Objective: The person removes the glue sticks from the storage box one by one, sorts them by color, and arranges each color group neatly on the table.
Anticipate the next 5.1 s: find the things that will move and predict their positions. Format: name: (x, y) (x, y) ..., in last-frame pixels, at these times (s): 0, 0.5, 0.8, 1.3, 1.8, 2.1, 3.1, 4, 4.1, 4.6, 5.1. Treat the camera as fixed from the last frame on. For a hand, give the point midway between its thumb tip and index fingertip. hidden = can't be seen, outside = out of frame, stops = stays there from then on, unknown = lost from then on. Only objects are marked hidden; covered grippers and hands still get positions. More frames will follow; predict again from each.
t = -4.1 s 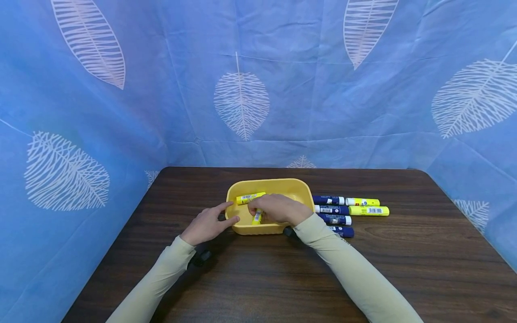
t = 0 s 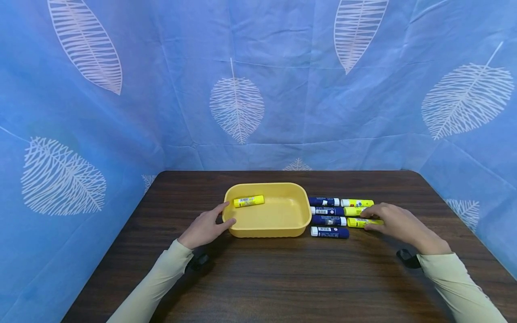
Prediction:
yellow glue stick: (249, 201) (249, 201) (249, 201) (249, 201) (249, 201) (249, 201) (249, 204) (256, 203) (259, 201) (276, 195) (313, 199)
right hand: (371, 224) (369, 221) (346, 209) (296, 194) (264, 196) (260, 201) (263, 209) (270, 202) (273, 200) (292, 197) (330, 202)

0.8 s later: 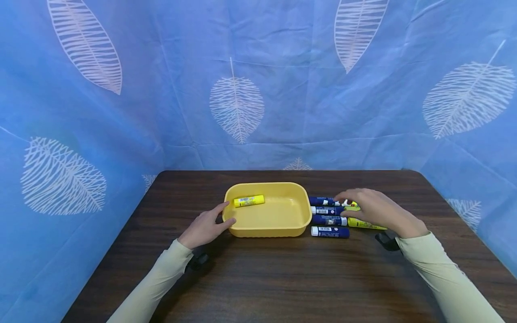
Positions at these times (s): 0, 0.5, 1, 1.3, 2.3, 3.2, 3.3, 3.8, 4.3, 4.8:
yellow glue stick: (249, 200) (249, 200) (249, 200) (249, 200) (249, 204) (256, 203) (259, 201) (275, 195) (313, 199) (353, 214)
right hand: (346, 209) (296, 194) (265, 195) (260, 201) (264, 209) (270, 202) (273, 200) (292, 196) (330, 202) (370, 217)

